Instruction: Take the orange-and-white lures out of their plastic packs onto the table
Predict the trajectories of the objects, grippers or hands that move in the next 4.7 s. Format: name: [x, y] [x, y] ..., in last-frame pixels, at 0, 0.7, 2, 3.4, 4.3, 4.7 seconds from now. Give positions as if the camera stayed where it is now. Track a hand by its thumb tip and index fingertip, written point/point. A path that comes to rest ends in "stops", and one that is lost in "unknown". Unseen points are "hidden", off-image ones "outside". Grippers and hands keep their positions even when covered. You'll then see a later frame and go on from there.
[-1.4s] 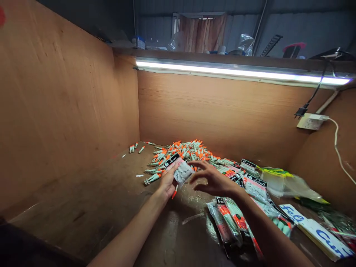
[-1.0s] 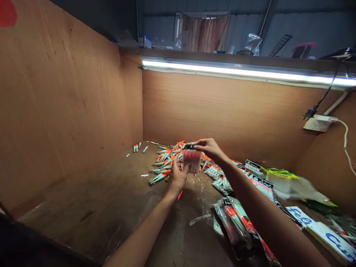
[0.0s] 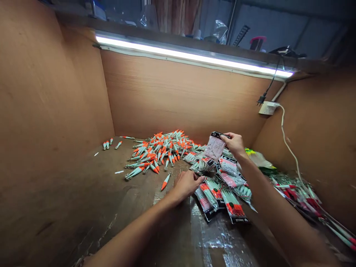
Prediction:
clear lure pack with black header: [215, 146] [237, 170] stops
clear lure pack with black header: [205, 168] [184, 156] [177, 157] [175, 154] [178, 174] [178, 174]
clear lure pack with black header: hidden hidden hidden [199, 166] [183, 163] [171, 157]
left hand: [203, 177]/[198, 184] [171, 150]/[168, 152] [175, 158]/[173, 156] [175, 155]/[173, 146] [190, 167]/[187, 165] [174, 153]/[173, 154]
right hand: [221, 136]/[221, 136] [195, 161]/[196, 161] [190, 153]/[189, 148] [186, 141]/[190, 143] [185, 155]/[177, 155] [184, 161]/[184, 163]

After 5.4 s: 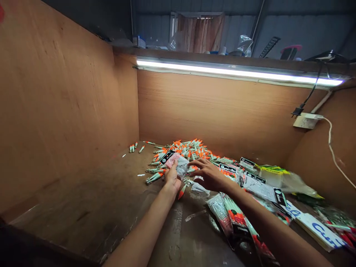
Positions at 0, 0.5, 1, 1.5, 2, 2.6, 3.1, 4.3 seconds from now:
clear lure pack with black header: [176, 162] [197, 138] [205, 169] [205, 178] [204, 185] stops
clear lure pack with black header: hidden hidden [227, 179] [227, 179] [211, 163] [204, 166] [195, 167] [199, 133]
left hand: [178, 158]/[178, 161] [188, 162]/[183, 156] [203, 178]/[204, 169] [210, 181]/[205, 167] [198, 163]/[199, 157] [204, 169]/[202, 166] [196, 163]/[195, 166] [183, 158]/[173, 151]
right hand: [193, 178]/[188, 177] [202, 130]/[201, 130] [209, 152]/[210, 153] [220, 159]/[220, 159] [225, 160]/[223, 161] [211, 157]/[206, 159] [207, 166]/[208, 168] [202, 129]/[202, 130]

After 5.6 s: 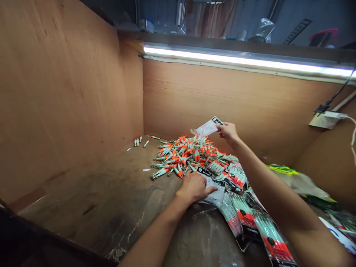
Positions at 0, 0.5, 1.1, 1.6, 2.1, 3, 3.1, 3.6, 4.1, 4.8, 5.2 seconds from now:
clear lure pack with black header: [209, 127] [198, 168] [186, 175] stops
clear lure pack with black header: [236, 178] [238, 176] [225, 164] [213, 165] [214, 173] [215, 129] [208, 132] [206, 160] [209, 170] [208, 171] [216, 191]
clear lure pack with black header: hidden hidden hidden hidden hidden hidden hidden hidden [219, 165] [220, 160] [213, 177]
left hand: [218, 189]/[206, 189] [214, 175]/[209, 179] [207, 161]/[215, 170] [206, 159]/[205, 158] [206, 162]/[205, 165] [196, 156]/[186, 150] [197, 158]/[189, 151] [209, 168]/[209, 160] [209, 176]/[208, 173] [212, 174]/[210, 165] [214, 169]/[210, 174]
right hand: [213, 128]/[217, 130] [234, 164]/[237, 166] [227, 167]/[225, 165] [221, 170]/[222, 171] [219, 184]/[218, 171] [216, 122]/[216, 123] [216, 117]/[216, 119] [206, 149]/[209, 153] [227, 165]/[227, 166] [230, 154]/[228, 153] [214, 161]/[212, 161]

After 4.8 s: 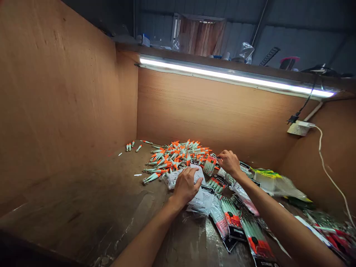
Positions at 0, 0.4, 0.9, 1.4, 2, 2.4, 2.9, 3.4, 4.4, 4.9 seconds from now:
clear lure pack with black header: [196, 174] [202, 192] stops
clear lure pack with black header: [210, 165] [201, 180] [193, 168] [192, 168] [188, 163] [207, 133] [210, 126] [239, 191] stops
clear lure pack with black header: [221, 222] [221, 222] [221, 222] [221, 222] [221, 222] [221, 222] [221, 222] [221, 222] [221, 222] [218, 206]
left hand: [201, 178]/[199, 170] [203, 173]/[199, 178] [198, 167]/[195, 163] [190, 162]/[192, 164] [190, 162]/[188, 163] [193, 174]/[186, 156] [206, 195]/[206, 185] [204, 182]/[204, 181] [202, 209]/[208, 194] [207, 188]/[207, 173]
right hand: [219, 159]/[218, 158] [203, 165]/[201, 166] [206, 169]/[205, 170] [213, 168]/[210, 171] [200, 163]/[197, 150] [212, 125]/[210, 125] [219, 119]/[218, 121] [217, 160]/[218, 163] [240, 216]/[235, 208] [231, 216]/[227, 216]

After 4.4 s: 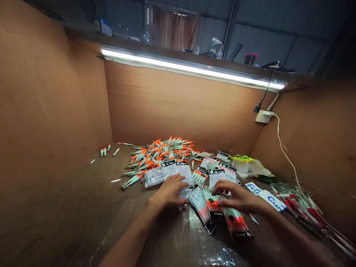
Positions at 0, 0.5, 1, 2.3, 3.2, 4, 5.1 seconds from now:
clear lure pack with black header: [201, 208] [200, 197] [189, 180] [174, 167] [171, 152] [169, 154] [174, 185]
clear lure pack with black header: [199, 177] [199, 177] [199, 177] [199, 177] [199, 177] [199, 177] [201, 170]
left hand: [186, 203]/[190, 187] [188, 183]/[188, 168] [191, 177]/[193, 175] [176, 163]/[178, 162] [171, 160]/[166, 155] [176, 166]/[176, 157] [187, 169]/[187, 161]
right hand: [217, 202]/[214, 196] [211, 203]/[208, 204] [197, 165]/[189, 168] [188, 167]/[187, 171] [169, 142]/[171, 143] [177, 144]/[180, 145] [202, 162]/[206, 161]

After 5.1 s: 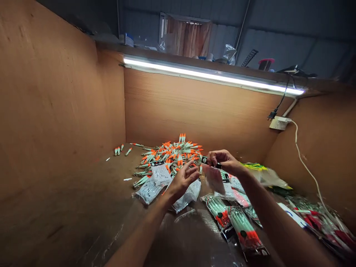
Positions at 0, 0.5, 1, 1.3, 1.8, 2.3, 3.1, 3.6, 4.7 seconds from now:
clear lure pack with black header: [213, 174] [181, 167] [176, 167] [172, 161] [190, 126] [196, 125] [191, 124] [190, 127] [193, 138]
left hand: [198, 173]/[198, 164] [186, 164]/[185, 163] [179, 161]/[179, 161] [174, 157]/[174, 154] [179, 163]/[173, 157] [196, 181]/[195, 171] [201, 190]/[193, 189] [197, 187]/[195, 183] [181, 148]/[180, 151]
right hand: [214, 166]/[218, 166] [193, 175]/[195, 176] [191, 181]/[189, 164] [192, 164]/[190, 158] [196, 122]/[195, 122] [200, 120]/[200, 121] [194, 123]/[193, 125] [196, 122]/[195, 125] [201, 129]/[205, 131]

